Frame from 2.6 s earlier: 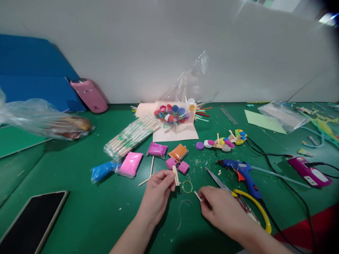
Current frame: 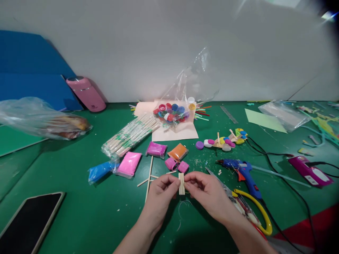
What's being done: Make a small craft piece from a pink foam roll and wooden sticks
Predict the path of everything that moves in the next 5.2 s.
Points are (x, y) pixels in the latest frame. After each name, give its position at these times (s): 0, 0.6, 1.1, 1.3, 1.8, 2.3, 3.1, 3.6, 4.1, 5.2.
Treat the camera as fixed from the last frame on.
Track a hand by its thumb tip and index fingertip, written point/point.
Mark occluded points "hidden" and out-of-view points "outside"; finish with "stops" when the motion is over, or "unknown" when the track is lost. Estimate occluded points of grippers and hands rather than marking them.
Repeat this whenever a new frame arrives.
bundle of short wooden sticks: (182, 184) (182, 184) (183, 185) (183, 184) (183, 184) (182, 184) (182, 184) (182, 184) (183, 185) (189, 183)
left hand: (177, 179)/(176, 186) (178, 179)/(177, 187) (180, 179)/(179, 186) (179, 179)/(178, 186) (180, 179)/(178, 185) (179, 179)/(178, 186) (179, 178)/(178, 184) (179, 179)/(178, 185) (179, 179)/(178, 186) (183, 183)/(185, 184)
right hand: (182, 183)/(177, 182) (181, 180)/(182, 186) (181, 180)/(182, 187) (181, 179)/(183, 187) (181, 179)/(182, 188) (181, 178)/(181, 187) (181, 178)/(181, 187) (180, 180)/(182, 188) (182, 180)/(182, 189) (187, 186)/(184, 183)

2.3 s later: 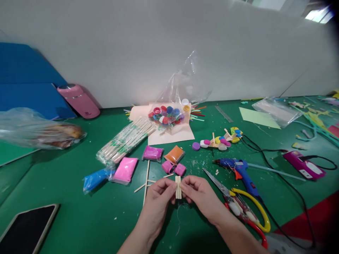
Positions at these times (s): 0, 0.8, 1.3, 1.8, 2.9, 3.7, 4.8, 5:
bundle of short wooden sticks: (179, 188) (178, 187) (179, 187) (179, 188) (185, 186) (191, 187) (182, 205) (180, 209)
pink foam roll: (167, 167) (167, 167) (167, 167) (167, 167) (167, 167) (168, 167) (164, 211) (164, 210)
left hand: (175, 182)/(175, 189) (175, 181)/(174, 188) (176, 182)/(175, 189) (176, 183)/(175, 189) (180, 186)/(181, 187) (159, 169)/(166, 162) (158, 214)/(167, 203) (157, 213)/(168, 201)
right hand: (177, 181)/(178, 190) (177, 181)/(178, 190) (176, 183)/(179, 192) (178, 183)/(179, 192) (183, 189)/(181, 186) (190, 190)/(187, 188) (183, 207)/(176, 202) (181, 211)/(174, 206)

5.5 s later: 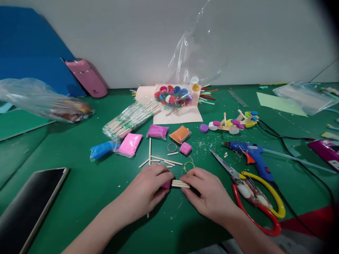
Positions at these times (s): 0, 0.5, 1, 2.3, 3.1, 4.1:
blue hot glue gun: (252, 153) (252, 153) (252, 153) (253, 153) (260, 150) (221, 179)
bundle of short wooden sticks: (181, 184) (179, 185) (180, 183) (196, 172) stops
pink foam roll: (166, 184) (165, 183) (165, 183) (163, 182) (164, 180) (163, 177)
left hand: (164, 184)/(174, 178) (164, 184)/(173, 178) (164, 184)/(171, 178) (160, 184)/(169, 178) (161, 182)/(169, 173) (159, 179)/(165, 168)
right hand: (181, 186)/(175, 181) (179, 186)/(174, 182) (181, 185)/(175, 181) (254, 163)/(250, 154) (258, 160)/(257, 159) (213, 196)/(211, 197)

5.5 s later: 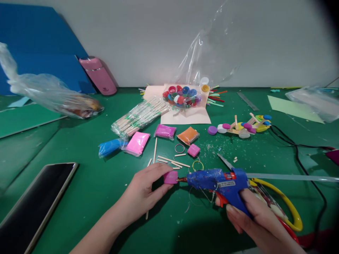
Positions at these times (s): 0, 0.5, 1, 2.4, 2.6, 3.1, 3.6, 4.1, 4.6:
blue hot glue gun: (228, 184) (227, 181) (227, 185) (235, 173) (246, 172) (263, 162) (262, 161) (265, 163) (265, 163)
bundle of short wooden sticks: (205, 175) (205, 175) (205, 175) (205, 175) (205, 175) (205, 175) (205, 175) (204, 176) (212, 177)
right hand: (221, 198)/(222, 209) (221, 194)/(217, 195) (223, 203)/(219, 202) (228, 187)/(229, 196) (236, 185)/(232, 186) (258, 173)/(253, 167) (260, 169)/(258, 168) (213, 175)/(209, 170) (211, 177)/(212, 181)

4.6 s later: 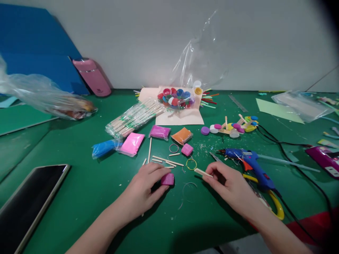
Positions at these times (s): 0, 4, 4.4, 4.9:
blue hot glue gun: (248, 159) (265, 156) (253, 156) (253, 157)
bundle of short wooden sticks: (203, 174) (203, 182) (208, 187) (202, 180)
left hand: (163, 182)/(171, 171) (205, 182)/(210, 186) (208, 180)/(215, 182) (205, 180)/(208, 174)
right hand: (202, 174)/(204, 178) (265, 175)/(262, 160) (255, 162)/(254, 157) (206, 189)/(201, 189)

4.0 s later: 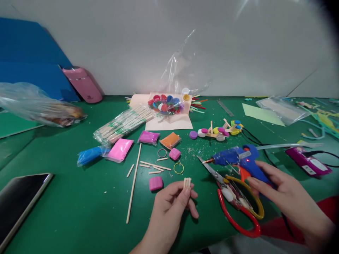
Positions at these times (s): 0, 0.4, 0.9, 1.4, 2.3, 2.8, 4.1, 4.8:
blue hot glue gun: (245, 158) (238, 159) stops
bundle of short wooden sticks: (187, 186) (190, 191) (186, 184) (182, 173) (172, 181) (170, 183) stops
left hand: (187, 185)/(193, 190) (189, 183)/(196, 185) (186, 184)/(190, 177) (157, 191)/(158, 171) (153, 184)/(159, 174) (154, 186)/(160, 176) (153, 185)/(162, 178) (153, 184)/(161, 180)
right hand: (244, 176)/(243, 162) (239, 165)/(239, 159) (187, 192)/(183, 193) (186, 173)/(182, 176) (177, 177)/(174, 182) (175, 179)/(172, 184) stops

